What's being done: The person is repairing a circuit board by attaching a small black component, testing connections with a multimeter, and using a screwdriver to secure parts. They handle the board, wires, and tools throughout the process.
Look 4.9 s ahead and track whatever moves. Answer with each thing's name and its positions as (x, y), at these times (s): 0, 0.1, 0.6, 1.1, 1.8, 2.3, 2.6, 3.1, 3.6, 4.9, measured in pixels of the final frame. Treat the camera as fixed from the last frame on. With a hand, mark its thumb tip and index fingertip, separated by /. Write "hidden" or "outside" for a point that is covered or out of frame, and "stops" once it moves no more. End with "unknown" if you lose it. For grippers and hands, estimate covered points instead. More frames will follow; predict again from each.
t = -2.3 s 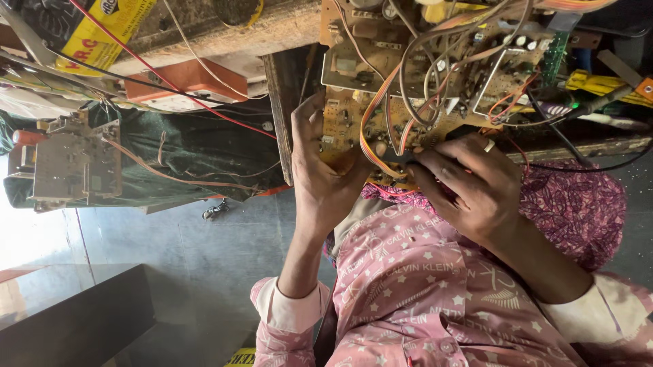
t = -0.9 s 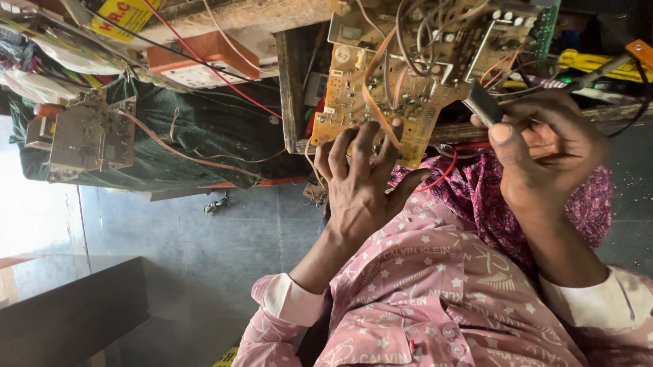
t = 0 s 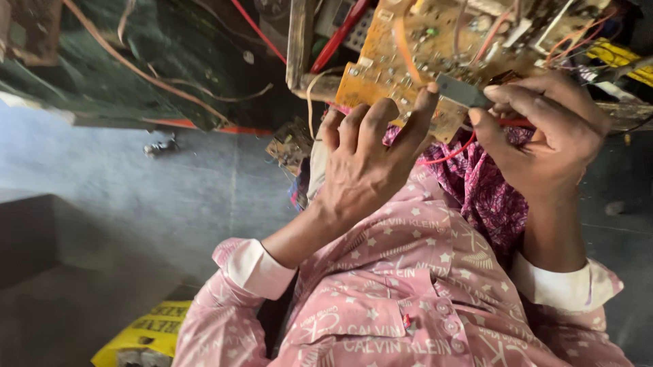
large yellow and green circuit board: (449, 46) (420, 58) (382, 70) (382, 73) (399, 81) (406, 80) (399, 91) (395, 103) (390, 104) outside
black IC chip: (461, 92) (440, 96) (402, 101) (394, 101) (406, 104) (412, 102) (410, 102) (413, 106) (412, 107) (440, 62)
left hand: (420, 139)/(426, 101) (385, 150)/(401, 113) (357, 163)/(360, 132) (356, 154)/(361, 121) (372, 137)/(370, 103) (368, 135)/(373, 104) (372, 145)/(376, 119) (367, 146)/(379, 123) (369, 149)/(374, 126) (398, 94)/(430, 36)
right hand: (476, 108)/(494, 90) (462, 116)/(474, 95) (423, 124)/(430, 105) (422, 124)/(420, 107) (435, 126)/(433, 111) (439, 123)/(441, 109) (439, 126)/(440, 112) (441, 132)/(442, 119) (442, 133)/(440, 120) (453, 81)/(465, 60)

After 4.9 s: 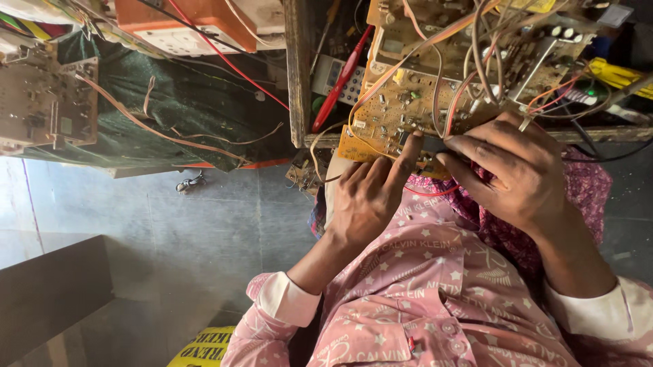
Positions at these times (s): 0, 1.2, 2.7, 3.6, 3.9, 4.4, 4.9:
large yellow and green circuit board: (449, 76) (446, 78) (453, 92) (453, 91) (448, 117) (412, 166) (391, 204)
black IC chip: (428, 144) (428, 144) (436, 152) (429, 151) (429, 163) (416, 187) hidden
left hand: (393, 171)/(413, 130) (393, 174)/(412, 131) (394, 178)/(419, 139) (397, 175)/(414, 145) (401, 184)/(406, 162) (381, 218)/(391, 211) (414, 236)/(420, 216)
right hand: (443, 159)/(451, 143) (443, 159)/(452, 144) (448, 170)/(456, 150) (448, 166)/(454, 151) (445, 177)/(455, 166) (461, 207)/(451, 202) (450, 221)/(441, 211)

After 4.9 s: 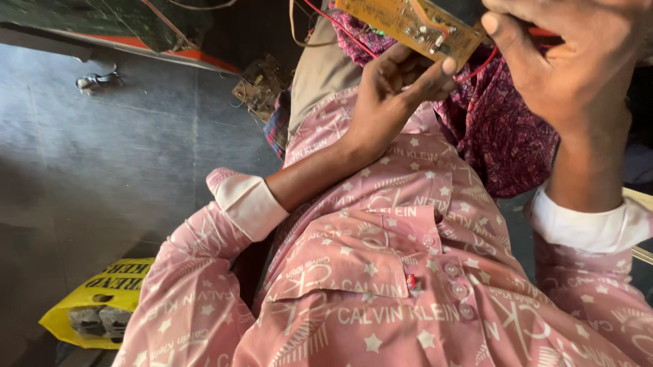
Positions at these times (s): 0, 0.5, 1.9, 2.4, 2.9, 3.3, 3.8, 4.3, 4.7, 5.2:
large yellow and green circuit board: (428, 18) (410, 42) outside outside outside outside outside outside outside outside
black IC chip: hidden hidden outside (435, 6) hidden hidden hidden (429, 4) stops
left hand: (443, 70)/(446, 56) (425, 73)/(437, 58) (413, 41)/(412, 22) (407, 45)/(422, 38) (379, 45)/(432, 23) outside (351, 6)/outside (364, 19)/outside outside outside
right hand: (510, 30)/(508, 8) (464, 49)/(461, 34) (482, 41)/outside (447, 83)/(481, 15) (446, 78)/(484, 8) (514, 52)/outside (455, 72)/(530, 14) outside unknown

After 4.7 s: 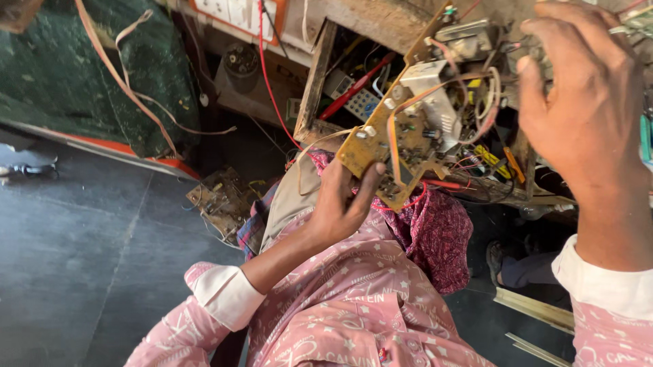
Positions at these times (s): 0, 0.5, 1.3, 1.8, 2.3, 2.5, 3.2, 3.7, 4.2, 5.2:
large yellow and green circuit board: (418, 117) (404, 127) (397, 124) (389, 123) (390, 125) (391, 123) (414, 132) (436, 147) (472, 140) (582, 144)
left hand: (380, 165)/(375, 156) (371, 167)/(365, 158) (371, 170)/(362, 140) (368, 170)/(358, 136) (370, 175)/(357, 141) (374, 173)/(362, 138) (380, 165)/(379, 153) (417, 164)/(408, 153) (449, 167)/(437, 165) (456, 108)/(451, 81)
right hand: (540, 75)/(541, 49) (533, 77)/(531, 69) (532, 60)/(521, 56) (519, 63)/(510, 49) (517, 62)/(512, 48) (526, 58)/(514, 46) (486, 180)/(486, 164) (430, 193)/(449, 197) (444, 205)/(483, 183) (606, 200)/(639, 191)

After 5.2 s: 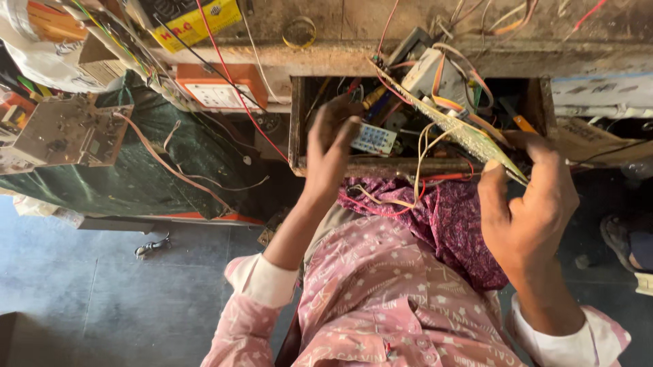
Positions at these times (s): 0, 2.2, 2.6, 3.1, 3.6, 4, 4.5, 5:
large yellow and green circuit board: (449, 117) (446, 101) (431, 93) (426, 91) (429, 90) (424, 88) (421, 88) (418, 95)
left hand: (356, 119)/(351, 97) (361, 87)/(346, 77) (395, 144)/(358, 124) (395, 135)/(358, 114) (450, 156)/(444, 140) (440, 132)/(438, 146) (438, 131)/(440, 138) (434, 134)/(437, 147)
right hand: (498, 161)/(517, 144) (482, 131)/(503, 109) (482, 120)/(492, 106) (475, 111)/(484, 97) (485, 105)/(494, 90) (480, 106)/(486, 89) (472, 105)/(483, 86) (467, 108)/(483, 79)

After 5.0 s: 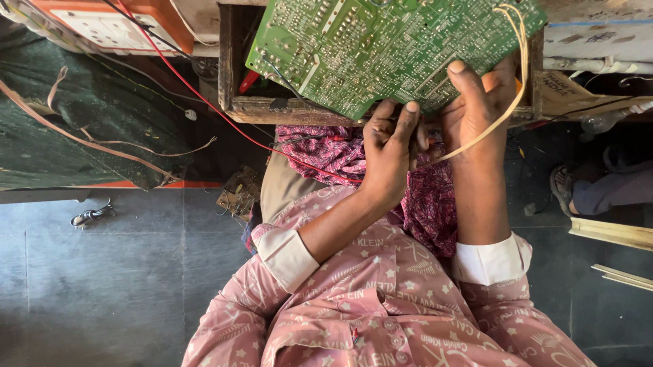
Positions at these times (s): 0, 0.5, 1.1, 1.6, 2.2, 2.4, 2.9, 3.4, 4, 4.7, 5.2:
large yellow and green circuit board: (393, 46) (386, 43) (400, 38) (402, 37) (416, 20) (414, 31) (385, 95) (403, 81) (380, 104) stops
red multimeter probe: (441, 118) (441, 118) (441, 118) (441, 118) (441, 118) (441, 118) (441, 118) (441, 118) (441, 118) (441, 168) (441, 195)
left hand: (411, 104)/(413, 120) (410, 101)/(410, 124) (414, 103)/(414, 121) (414, 101)/(416, 120) (414, 104)/(414, 124) (415, 102)/(414, 125) (406, 112)/(414, 129) (404, 122)/(411, 138) (285, 162)/(288, 156) (339, 175)/(344, 165) (336, 179)/(338, 168)
right hand: (457, 69)/(482, 25) (530, 80)/(532, 65) (469, 73)/(506, 40) (471, 70)/(484, 31) (484, 98)/(548, 78) (498, 108)/(556, 90) (495, 170)/(495, 167) (481, 151)/(482, 148) (418, 180)/(418, 180) (393, 164)/(401, 141) (431, 188)/(440, 183)

